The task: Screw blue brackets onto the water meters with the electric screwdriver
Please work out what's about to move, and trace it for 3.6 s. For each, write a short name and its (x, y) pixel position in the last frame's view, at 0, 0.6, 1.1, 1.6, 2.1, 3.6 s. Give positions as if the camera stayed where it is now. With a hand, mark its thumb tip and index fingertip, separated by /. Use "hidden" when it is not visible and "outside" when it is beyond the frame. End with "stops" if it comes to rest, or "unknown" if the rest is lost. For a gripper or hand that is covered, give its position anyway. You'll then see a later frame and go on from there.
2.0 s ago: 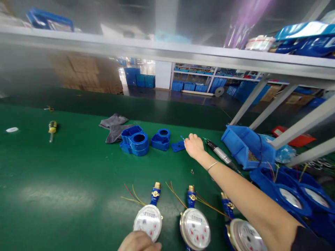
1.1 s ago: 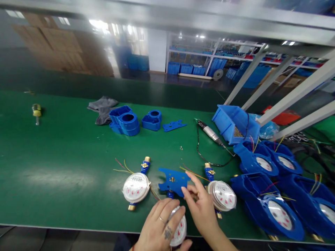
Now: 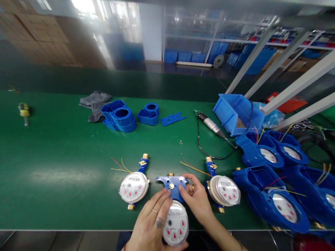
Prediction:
blue plastic bracket: (173, 187) (174, 178) stops
blue plastic bracket: (170, 120) (170, 120) (173, 118) (177, 116) (281, 166) (217, 191)
water meter with white dial: (175, 223) (176, 223) (177, 212) (178, 203) stops
water meter with white dial: (225, 190) (225, 190) (225, 190) (225, 190) (232, 191) (230, 226)
left hand: (183, 240)/(173, 202) (187, 237)/(185, 209) unknown
right hand: (180, 185)/(182, 179) (210, 199)/(207, 179) (163, 126)/(161, 121) (186, 117)/(181, 115) (309, 188)/(334, 174) (228, 191)/(224, 185)

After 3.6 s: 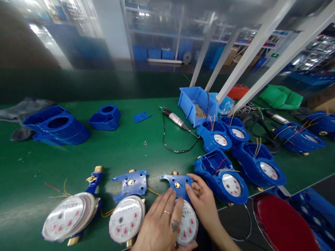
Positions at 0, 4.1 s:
water meter with white dial: (183, 221) (181, 211)
electric screwdriver: (177, 120) (170, 104)
left hand: (195, 242)/(181, 201) (83, 191)/(97, 181)
right hand: (185, 183)/(187, 177) (137, 97)/(151, 97)

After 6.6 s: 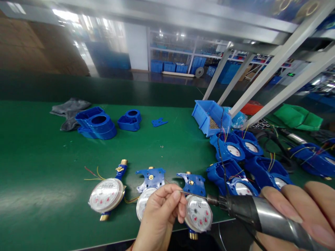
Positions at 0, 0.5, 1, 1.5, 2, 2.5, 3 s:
electric screwdriver: hidden hidden (281, 204) (258, 180) (245, 175) (236, 170) (233, 172)
left hand: (181, 193)/(181, 197) (179, 203)/(181, 203) (216, 237)/(205, 246) (216, 221)/(213, 227) (217, 222)/(213, 228) stops

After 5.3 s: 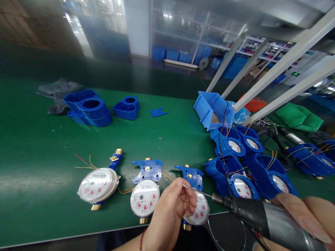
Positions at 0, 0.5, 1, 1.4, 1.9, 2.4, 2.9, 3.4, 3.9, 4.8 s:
water meter with white dial: (196, 207) (196, 207) (193, 206) (192, 203) (191, 203) (192, 202) (191, 202) (191, 203) (193, 195) (186, 188)
electric screwdriver: hidden hidden (280, 192) (253, 170) (238, 166) (230, 163) (228, 162) (227, 165) (321, 202) (184, 115)
left hand: (184, 179)/(190, 195) (189, 180)/(191, 194) (215, 228)/(213, 221) (213, 219)/(212, 213) (211, 215)/(210, 214) (213, 214)/(211, 215) (213, 214)/(210, 213) (212, 214)/(210, 212) (212, 203)/(209, 200) unknown

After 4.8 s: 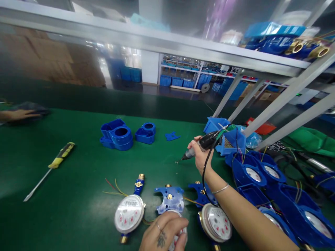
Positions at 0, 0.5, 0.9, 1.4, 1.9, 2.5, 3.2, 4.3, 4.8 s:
electric screwdriver: (203, 144) (207, 145) (256, 173) (266, 177) (203, 146) (201, 146) (261, 178) (290, 206) (290, 208)
right hand: (192, 141)/(196, 139) (195, 141)/(200, 139) (270, 162)/(263, 155) (270, 167)/(268, 159) (191, 143)/(195, 140) (189, 144)/(193, 141) (268, 162)/(260, 156) (325, 191)/(294, 173) (326, 194)/(294, 176)

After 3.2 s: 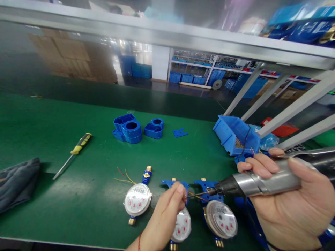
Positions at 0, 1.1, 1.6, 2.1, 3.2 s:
electric screwdriver: (275, 178) (307, 209) (306, 211) hidden outside
left hand: (182, 185)/(184, 203) (189, 194)/(188, 206) (187, 194)/(188, 207) (179, 192)/(189, 202) outside
right hand: (284, 161)/(275, 156) outside/(315, 176) outside/(315, 179) unknown

